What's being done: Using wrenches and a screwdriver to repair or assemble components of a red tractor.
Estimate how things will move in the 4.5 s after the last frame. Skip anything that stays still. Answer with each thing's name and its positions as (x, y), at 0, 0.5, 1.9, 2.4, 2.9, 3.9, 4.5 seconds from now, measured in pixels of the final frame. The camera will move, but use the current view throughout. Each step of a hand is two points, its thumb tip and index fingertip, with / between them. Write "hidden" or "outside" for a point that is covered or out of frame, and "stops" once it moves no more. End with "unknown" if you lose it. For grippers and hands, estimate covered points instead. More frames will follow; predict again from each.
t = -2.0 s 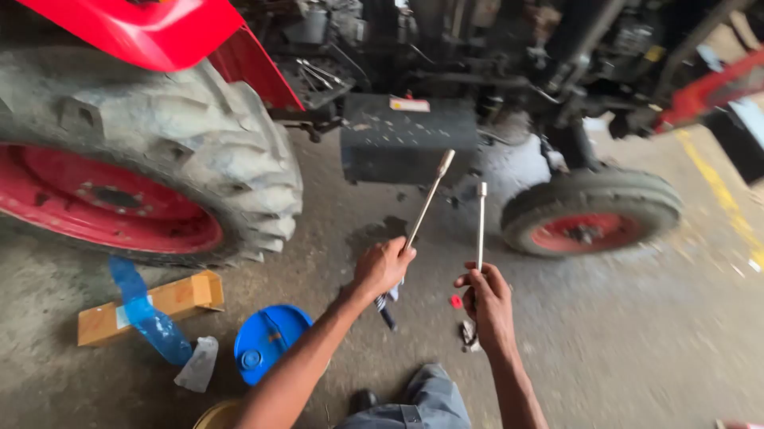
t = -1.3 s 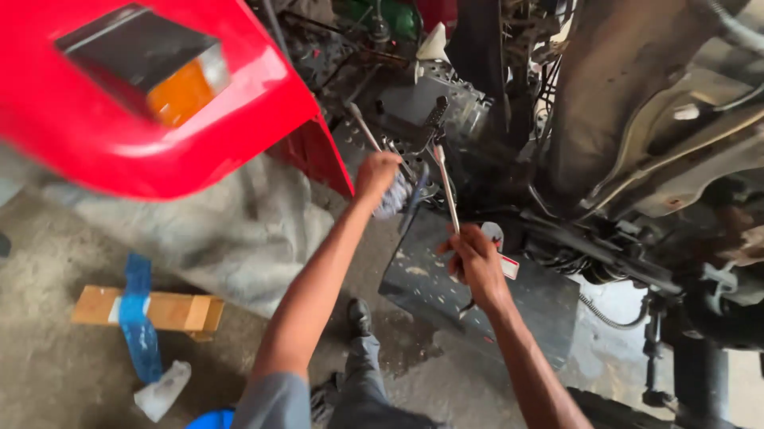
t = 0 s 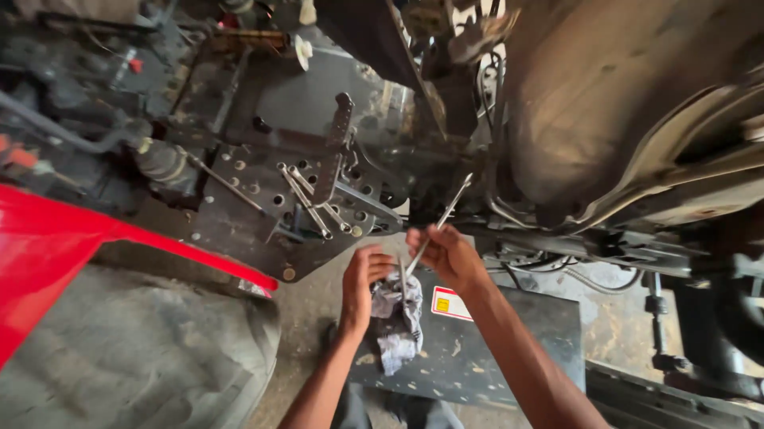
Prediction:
silver T socket wrench: (434, 229) (441, 183) hidden hidden hidden (414, 216) (270, 209)
white striped rag: (398, 319) (369, 313) stops
left hand: (370, 258)/(385, 251) (400, 180)/(401, 170) unknown
right hand: (435, 227)/(431, 231) (448, 178)/(443, 177) (464, 172)/(452, 171) unknown

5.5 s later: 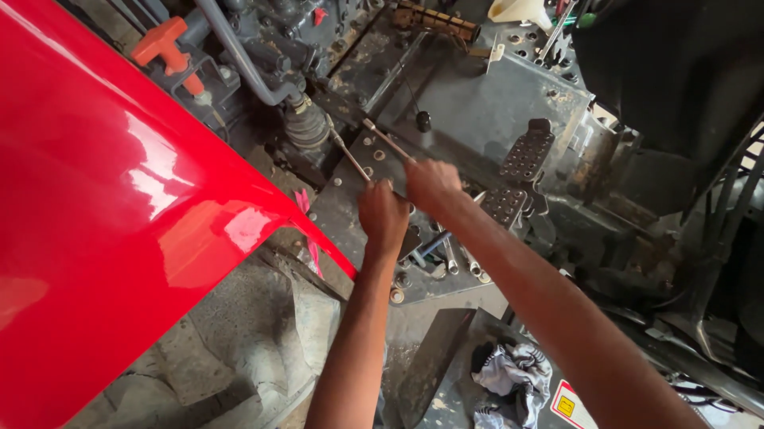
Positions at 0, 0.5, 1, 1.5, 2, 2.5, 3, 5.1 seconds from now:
blue-handled T socket wrench: (362, 173) (378, 167) (369, 161) (370, 160) (478, 121) (589, 297) (657, 239) hidden
left hand: (396, 190)/(390, 181) (389, 184)/(382, 181) (392, 176)/(397, 181) (389, 176)/(390, 171) (502, 178)/(518, 152) (557, 263)/(575, 273) (622, 225)/(611, 174) unknown
right hand: (415, 187)/(416, 175) (399, 220)/(415, 222) (399, 221)/(408, 210) (399, 204)/(392, 185) (505, 237)/(507, 203) (562, 309)/(557, 301) (635, 227)/(629, 223) (679, 253)/(663, 245)

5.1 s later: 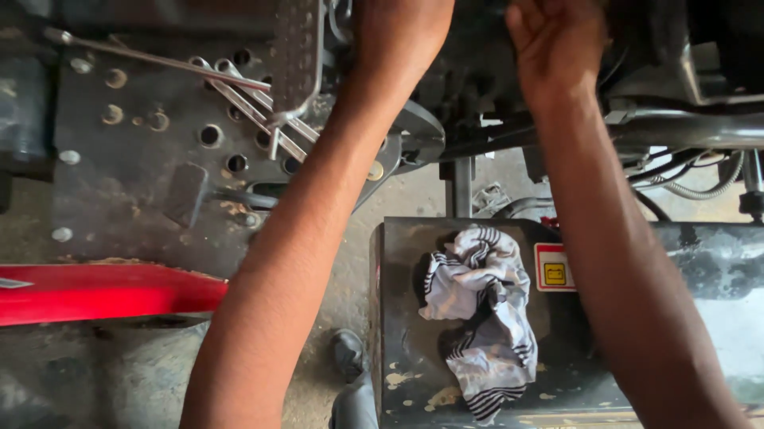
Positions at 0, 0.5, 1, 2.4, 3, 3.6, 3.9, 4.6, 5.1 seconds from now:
right hand: outside (406, 38)/outside (389, 44)/outside outside outside outside outside outside (454, 15)/(446, 4)

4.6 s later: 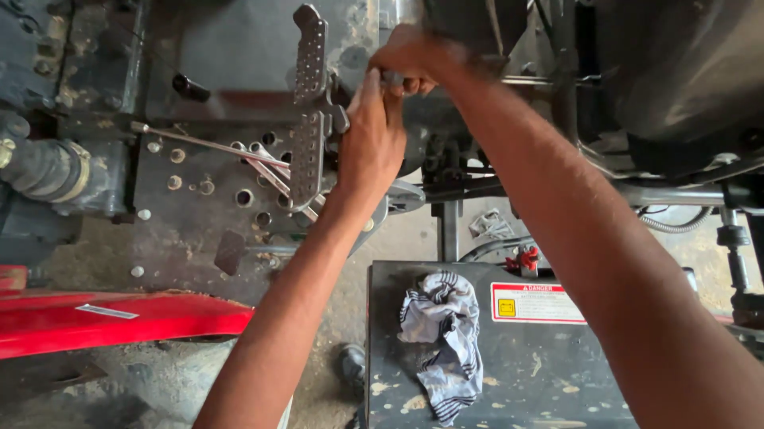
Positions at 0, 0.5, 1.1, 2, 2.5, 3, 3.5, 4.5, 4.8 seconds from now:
blue-handled T socket wrench: (507, 80) (480, 70) (482, 64) (489, 94) (501, 93) (497, 90) (493, 88) (492, 99) (493, 104)
left hand: (404, 92)/(385, 78) (390, 41)/(383, 37) (382, 41)/(379, 36) (419, 91)/(393, 85) (412, 115)/(424, 81) unknown
right hand: (373, 67)/(390, 81) (446, 109)/(441, 99) (458, 51)/(443, 44) (448, 83)/(437, 83) (473, 79)/(469, 82) (468, 89)/(465, 73) (454, 82)/(452, 79) (451, 86)/(449, 88) (450, 87)/(447, 89)

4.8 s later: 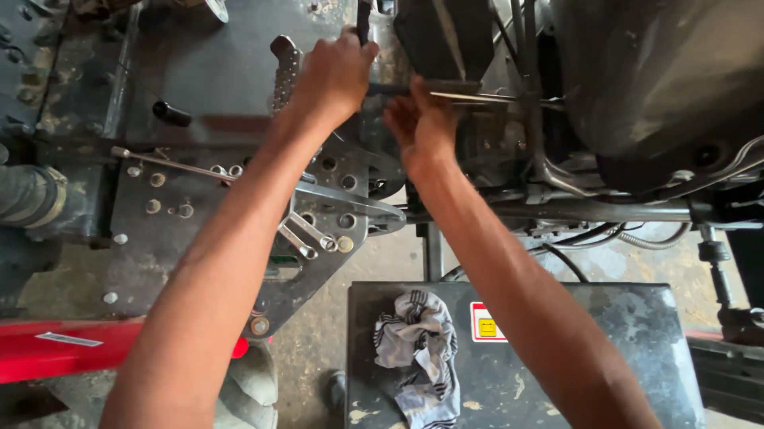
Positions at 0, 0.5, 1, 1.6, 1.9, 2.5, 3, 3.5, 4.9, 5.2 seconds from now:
blue-handled T socket wrench: (460, 97) (455, 96) (461, 93) (454, 85) (462, 88) (461, 104) (454, 97) (450, 108) (438, 101) (442, 119)
left hand: (377, 48)/(358, 50) (372, 52)/(367, 51) (373, 99)/(368, 67) (370, 37)/(350, 47) (375, 30)/(358, 42) (370, 119)/(378, 103) (364, 66)/(361, 53) (356, 66)/(348, 69) (350, 87)/(346, 79) (340, 140)/(358, 130)
right hand: (419, 82)/(416, 85) (418, 88)/(415, 86) (423, 81)/(419, 81) (419, 68)/(413, 65) (429, 65)/(422, 67) (423, 98)/(415, 101) (419, 83)/(413, 82) (416, 101)/(414, 99) (410, 89)/(403, 91) (414, 114)/(408, 116)

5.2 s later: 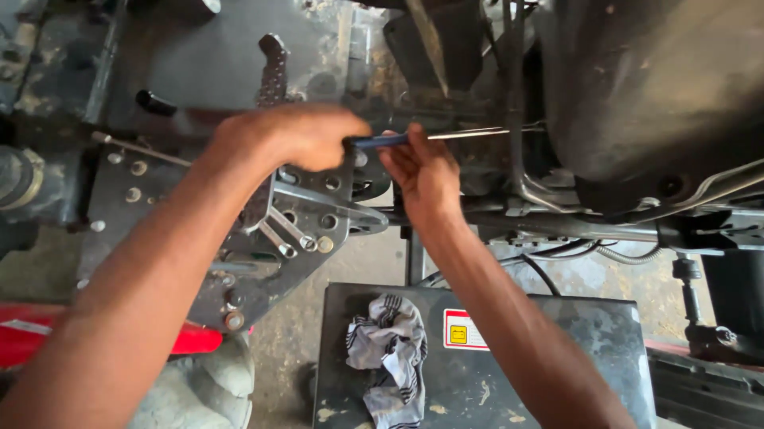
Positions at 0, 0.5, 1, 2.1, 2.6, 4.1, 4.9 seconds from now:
blue-handled T socket wrench: (448, 135) (445, 88) (444, 102) (448, 101) (447, 102) (443, 99) (424, 90)
left hand: (341, 151)/(360, 141) (359, 54)/(336, 19) (347, 84)/(345, 93) (345, 72)/(347, 80) (348, 86)/(346, 57) (357, 34)/(354, 25) (326, 64)/(323, 74)
right hand: (419, 128)/(412, 129) (417, 76)/(409, 74) (414, 90)/(413, 87) (427, 85)/(415, 85) (431, 86)/(417, 86) (427, 88)/(413, 90) (425, 79)/(410, 81)

